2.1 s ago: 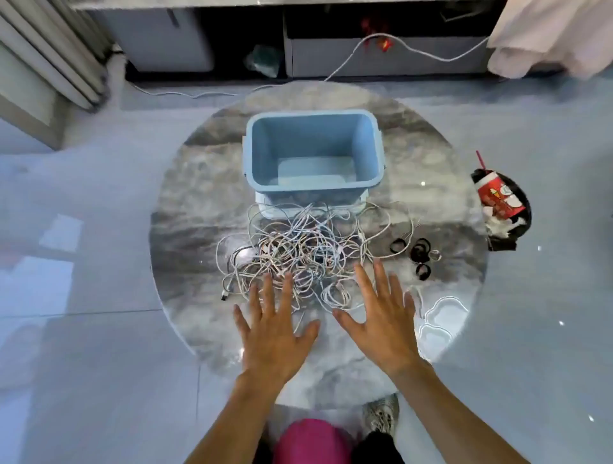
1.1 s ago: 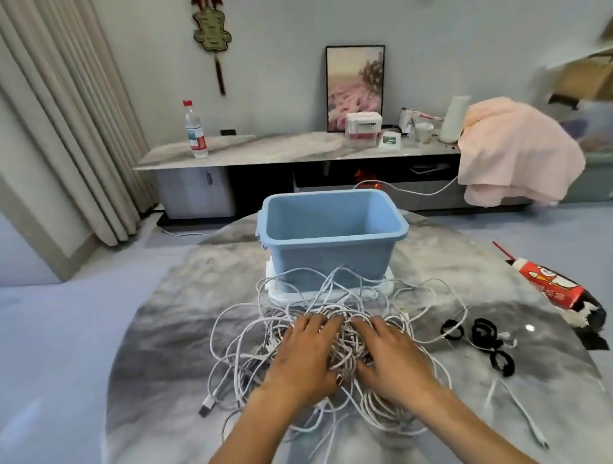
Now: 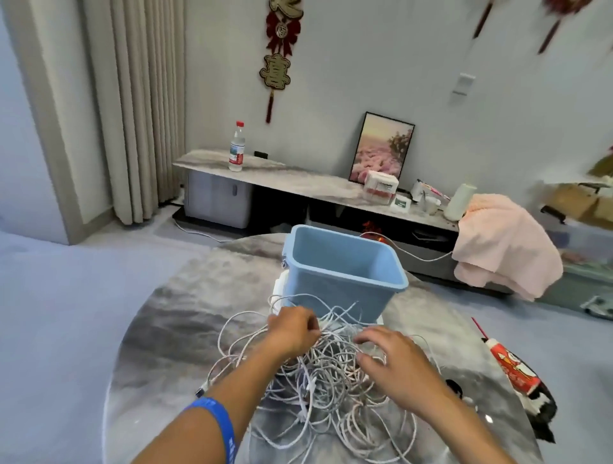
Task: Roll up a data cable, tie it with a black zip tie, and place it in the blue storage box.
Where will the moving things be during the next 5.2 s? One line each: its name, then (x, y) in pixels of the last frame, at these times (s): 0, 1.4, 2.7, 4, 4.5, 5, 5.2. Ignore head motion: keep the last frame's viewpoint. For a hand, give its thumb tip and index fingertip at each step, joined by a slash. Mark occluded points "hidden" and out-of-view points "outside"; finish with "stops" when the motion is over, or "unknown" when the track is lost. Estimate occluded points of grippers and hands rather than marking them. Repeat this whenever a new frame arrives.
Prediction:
white USB data cable: hidden (349, 305) (362, 321) (428, 295) (377, 290) (422, 307) (393, 306)
left hand: (323, 324)/(319, 325) (380, 282)/(377, 297) (374, 333)/(380, 330) (353, 321)/(340, 327) (379, 293)/(380, 299) (362, 280)/(362, 303) (378, 277)/(378, 299)
right hand: (359, 349)/(352, 333) (389, 317)/(395, 277) (360, 313)/(356, 308) (522, 287)/(504, 297) (378, 310)/(372, 311) (469, 310)/(487, 293) (386, 319)/(383, 293)

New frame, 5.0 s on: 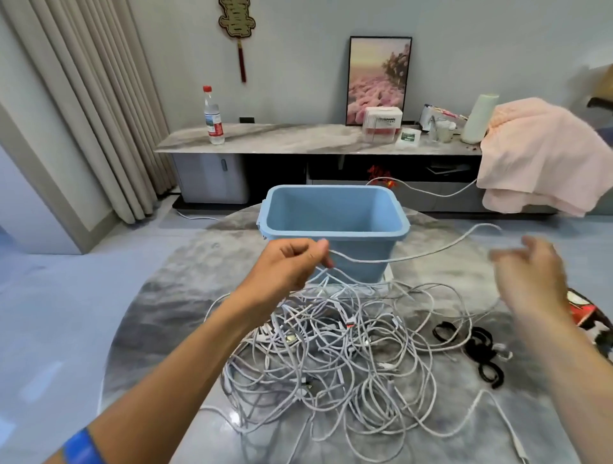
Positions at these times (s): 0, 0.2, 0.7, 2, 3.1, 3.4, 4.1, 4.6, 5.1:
white USB data cable: (407, 257) (366, 264) (441, 236) (347, 232) (338, 246) (318, 255) (377, 277) (322, 248) (383, 278)
left hand: (327, 238)/(332, 266) (340, 232)/(347, 259) (339, 283)/(329, 290) (327, 227)/(331, 239) (323, 220)/(347, 227) (328, 237)/(343, 250) (379, 261)/(386, 285) (332, 246)/(344, 253) (385, 274)/(400, 300)
right hand: (478, 248)/(502, 222) (354, 283)/(354, 250) (578, 202)/(528, 218) (366, 255)/(362, 269) (351, 267)/(340, 287) (334, 303)/(338, 315) (413, 246)/(409, 257) (329, 313)/(333, 326) (416, 261)/(413, 263)

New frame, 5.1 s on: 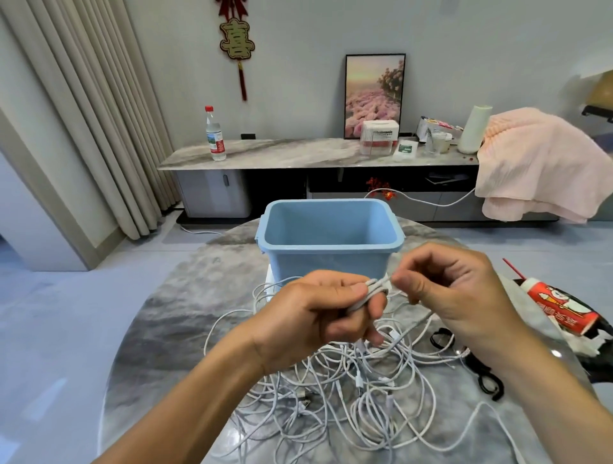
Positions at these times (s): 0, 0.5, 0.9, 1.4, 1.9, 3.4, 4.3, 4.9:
white USB data cable: (369, 292) (307, 255) (359, 281) (340, 257) (315, 252) (365, 294) (309, 255) (368, 288)
left hand: (371, 288)/(385, 312) (315, 247)/(332, 243) (360, 281)/(359, 314) (338, 249)/(374, 256) (328, 258)/(341, 246) (373, 282)/(394, 295) (303, 238)/(325, 226) (358, 278)/(385, 309)
right hand: (397, 276)/(398, 276) (318, 321)/(314, 340) (368, 298)/(383, 296) (369, 268)/(353, 277) (317, 328)/(310, 341) (406, 261)/(409, 263) (320, 309)/(314, 327) (396, 271)/(406, 262)

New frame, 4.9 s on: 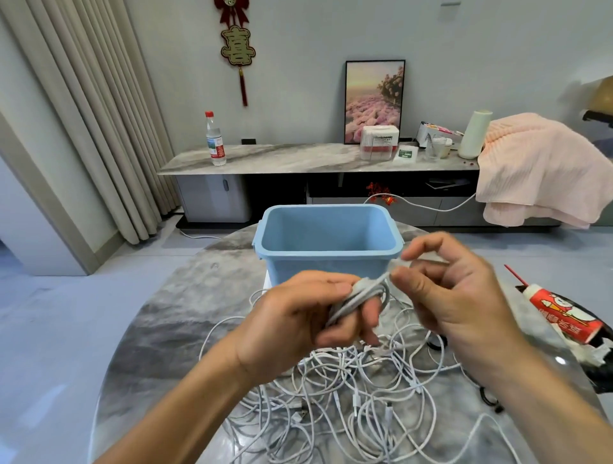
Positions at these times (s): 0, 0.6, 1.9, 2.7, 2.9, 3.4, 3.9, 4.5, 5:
white USB data cable: (362, 297) (305, 259) (270, 243) (325, 265) (295, 256) (357, 305) (356, 297) (285, 256) (346, 295)
left hand: (352, 287)/(379, 319) (293, 239)/(317, 227) (272, 226)/(289, 226) (311, 246)/(347, 248) (297, 248)/(321, 244) (356, 298)/(368, 320) (345, 279)/(374, 302) (288, 246)/(304, 240) (336, 278)/(356, 303)
right hand: (390, 280)/(401, 270) (318, 327)/(306, 341) (319, 361)/(333, 373) (349, 300)/(337, 319) (296, 349)/(295, 368) (379, 299)/(380, 301) (384, 270)/(383, 282) (307, 350)/(301, 345) (370, 274)/(382, 278)

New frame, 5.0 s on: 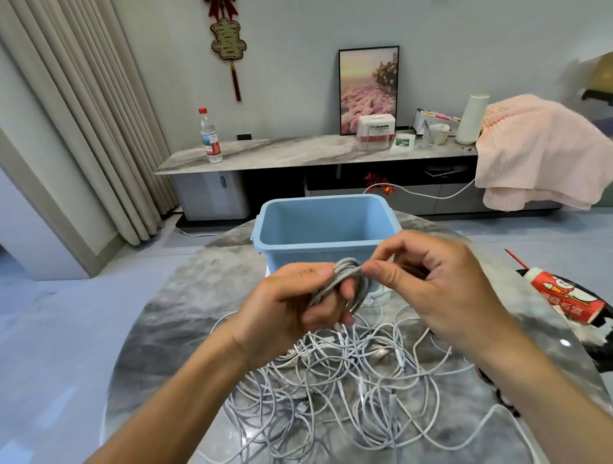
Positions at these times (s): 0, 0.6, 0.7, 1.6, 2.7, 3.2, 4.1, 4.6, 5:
white USB data cable: (343, 284) (316, 264) (304, 258) (333, 277) (326, 272) (315, 274) (320, 270) (323, 267) (326, 278)
left hand: (333, 268)/(353, 292) (295, 236)/(304, 247) (283, 229)/(292, 240) (314, 244)/(322, 258) (306, 238)/(323, 249) (292, 241)/(311, 246) (309, 246)/(334, 250) (312, 244)/(315, 259) (318, 256)/(324, 267)
right hand: (366, 263)/(379, 266) (350, 299)/(342, 302) (333, 321)/(322, 318) (374, 269)/(382, 271) (338, 297)/(344, 279) (330, 298)/(331, 282) (342, 286)/(343, 288) (346, 282)/(346, 280) (344, 308)/(342, 299)

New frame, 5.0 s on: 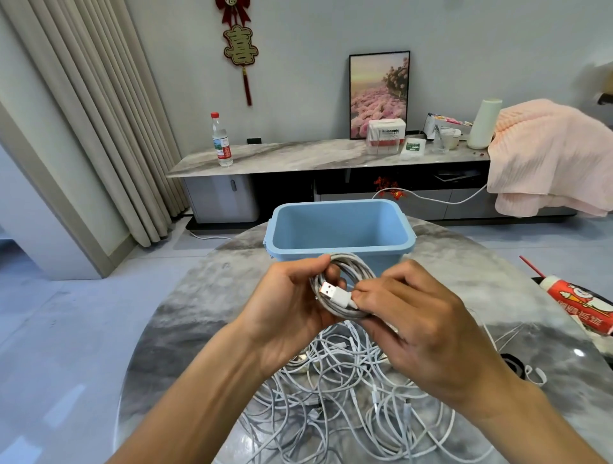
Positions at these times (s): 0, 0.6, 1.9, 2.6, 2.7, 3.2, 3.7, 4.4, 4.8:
white USB data cable: (344, 285) (364, 307) (371, 302) (372, 311) (372, 310) (377, 317) (383, 319) (370, 311) (376, 315)
black cable tie: (539, 412) (539, 412) (539, 412) (539, 412) (539, 412) (539, 412) (536, 402) (408, 305) (384, 317)
left hand: (336, 262)/(342, 274) (371, 292)/(378, 256) (372, 281)/(382, 265) (367, 283)/(381, 294) (366, 283)/(378, 293) (371, 292)/(372, 308) (377, 293)/(377, 307) (363, 292)/(377, 303) (368, 296)/(383, 314)
right hand: (361, 315)/(360, 306) (388, 316)/(384, 298) (382, 286)/(366, 273) (381, 303)/(373, 288) (380, 303)/(373, 289) (506, 368)/(503, 367) (527, 403)/(532, 408) (430, 313)/(428, 320) (416, 314)/(409, 323)

